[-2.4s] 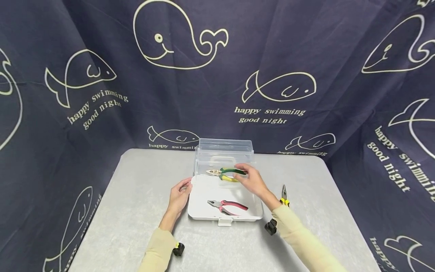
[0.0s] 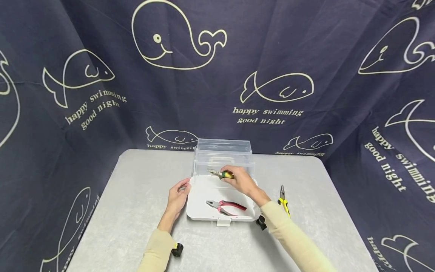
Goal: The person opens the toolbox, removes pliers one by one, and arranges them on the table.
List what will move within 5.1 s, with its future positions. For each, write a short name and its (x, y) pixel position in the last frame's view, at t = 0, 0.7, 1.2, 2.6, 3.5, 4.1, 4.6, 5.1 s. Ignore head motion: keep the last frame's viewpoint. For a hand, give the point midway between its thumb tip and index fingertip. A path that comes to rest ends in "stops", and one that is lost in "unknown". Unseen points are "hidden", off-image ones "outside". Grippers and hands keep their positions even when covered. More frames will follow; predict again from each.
green and yellow handled pliers: (224, 175) (241, 165) (252, 166) (284, 187) (300, 202) (298, 203) stops
right hand: (224, 177) (242, 165) (255, 167) (286, 186) (302, 200) (303, 205) (308, 206) (309, 201)

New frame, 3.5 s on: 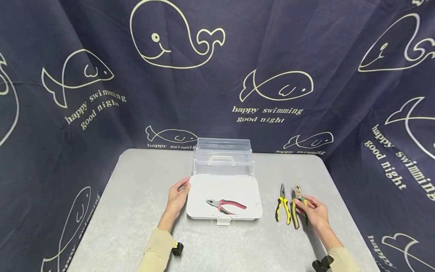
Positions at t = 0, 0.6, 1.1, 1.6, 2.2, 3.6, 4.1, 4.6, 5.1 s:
right hand: (302, 198) (303, 204) (308, 205) (309, 200) (296, 194) (250, 194) (238, 199) (228, 202) (225, 208)

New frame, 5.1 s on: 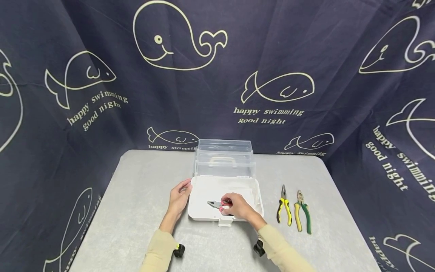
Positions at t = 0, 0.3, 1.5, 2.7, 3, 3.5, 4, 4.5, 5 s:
red and black handled pliers: (223, 206) (223, 206) (225, 202) (253, 187) (262, 184) (276, 181) (295, 186) (310, 190) (319, 198)
right hand: (226, 209) (226, 210) (224, 206) (253, 187) (264, 184) (279, 181) (297, 185) (313, 189) (323, 197)

